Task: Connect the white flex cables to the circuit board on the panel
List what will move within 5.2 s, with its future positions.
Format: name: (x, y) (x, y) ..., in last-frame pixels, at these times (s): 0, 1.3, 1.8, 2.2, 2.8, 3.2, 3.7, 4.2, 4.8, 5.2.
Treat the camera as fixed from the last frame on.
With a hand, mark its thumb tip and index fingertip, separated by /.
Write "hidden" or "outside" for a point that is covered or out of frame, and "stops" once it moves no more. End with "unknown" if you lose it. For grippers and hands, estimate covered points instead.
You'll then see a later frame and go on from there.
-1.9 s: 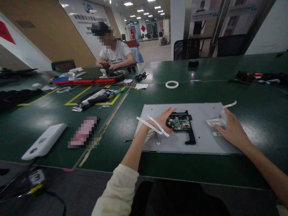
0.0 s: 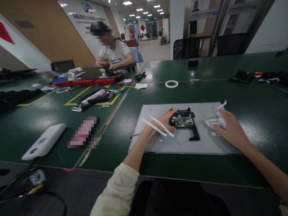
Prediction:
white tape strip: (222, 106) (185, 123) (185, 118) (187, 119) (193, 125) (195, 130) stops
white tape strip: (162, 125) (162, 123) (163, 123) (165, 124) (172, 131) (175, 135) (176, 137) (179, 139) (179, 138) (177, 134)
white tape strip: (154, 127) (154, 128) (156, 128) (158, 129) (164, 136) (166, 139) (167, 141) (169, 143) (171, 143) (169, 141)
left hand: (176, 131)/(179, 109) (181, 119)/(180, 120) (180, 116)/(178, 117) (178, 116)/(177, 118) (185, 125)/(182, 127) (188, 132)/(185, 133) (187, 133)/(185, 133) (188, 134)/(185, 135) (192, 133)/(184, 134) (190, 126)/(185, 130)
right hand: (214, 125)/(219, 111) (188, 129)/(187, 129) (193, 122)/(190, 120) (197, 121)/(195, 118) (201, 125)/(200, 123) (201, 129)/(200, 127) (202, 128)/(201, 128) (201, 130)/(200, 131) (205, 130)/(203, 130) (205, 129)/(203, 130)

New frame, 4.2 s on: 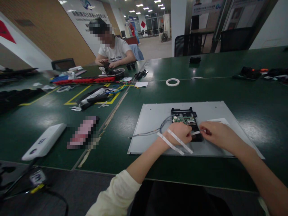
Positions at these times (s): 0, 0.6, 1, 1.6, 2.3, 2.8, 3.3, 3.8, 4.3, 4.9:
white tape strip: (180, 141) (181, 139) (178, 136) (179, 137) (183, 140) (179, 138) (179, 139) (178, 135) (178, 131) (197, 105)
white tape strip: (170, 145) (172, 144) (169, 143) (170, 143) (174, 147) (170, 144) (169, 143) (168, 143) (168, 139) (166, 135)
left hand: (189, 135)/(186, 136) (194, 135)/(185, 135) (193, 127)/(187, 131) (193, 134)/(186, 141) (192, 133)/(187, 136) (191, 135)/(183, 136) (187, 134)/(193, 135) (188, 125)/(192, 125) (182, 121)/(184, 119) (177, 113)/(179, 111)
right hand: (204, 132)/(203, 133) (208, 132)/(206, 131) (208, 131)/(206, 132) (208, 130)/(206, 132) (207, 130)/(206, 132) (203, 132)/(206, 132) (204, 131)/(206, 133) (196, 133)/(195, 133) (196, 133)/(194, 128) (208, 111)/(207, 109)

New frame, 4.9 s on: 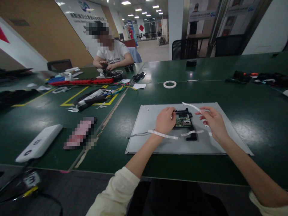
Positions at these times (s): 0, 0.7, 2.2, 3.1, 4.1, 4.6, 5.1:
white tape strip: (192, 106) (190, 112) (188, 113) (185, 114) stops
white tape strip: (163, 135) (167, 127) (168, 128) (166, 128) (186, 116) (181, 120) (162, 118)
left hand: (173, 113)/(175, 112) (184, 111)/(185, 108) (185, 115)/(186, 110) (178, 109)/(178, 102) (169, 104)/(170, 102) (173, 112)/(173, 122) (163, 118)/(161, 121)
right hand: (201, 112)/(200, 110) (194, 115)/(194, 113) (194, 119)/(194, 119) (193, 124)/(191, 120) (194, 124)/(191, 124) (193, 129)/(190, 128) (174, 135)/(172, 135)

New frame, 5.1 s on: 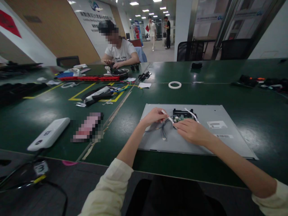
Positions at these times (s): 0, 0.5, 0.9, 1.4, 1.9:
white tape strip: (168, 116) (166, 121) stops
left hand: (169, 117)/(167, 119) (164, 117)/(162, 120) (164, 118)/(162, 119) (159, 113)/(157, 114) (156, 110)/(154, 112)
right hand: (180, 133)/(178, 133) (172, 132)/(170, 134) (171, 136)/(168, 135) (173, 138)/(168, 136) (198, 132)/(193, 118)

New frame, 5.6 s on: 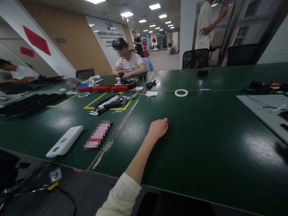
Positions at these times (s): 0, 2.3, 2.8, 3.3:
green circuit board in black bracket: (284, 116) hidden hidden (239, 117)

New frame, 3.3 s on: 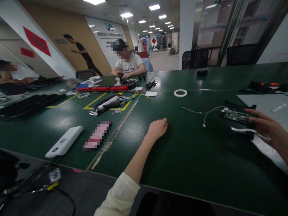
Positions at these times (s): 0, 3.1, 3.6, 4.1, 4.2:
green circuit board in black bracket: (237, 116) (189, 136) stops
white tape strip: (245, 130) (202, 150) stops
left hand: (168, 124)/(165, 125) (176, 124)/(175, 125) stops

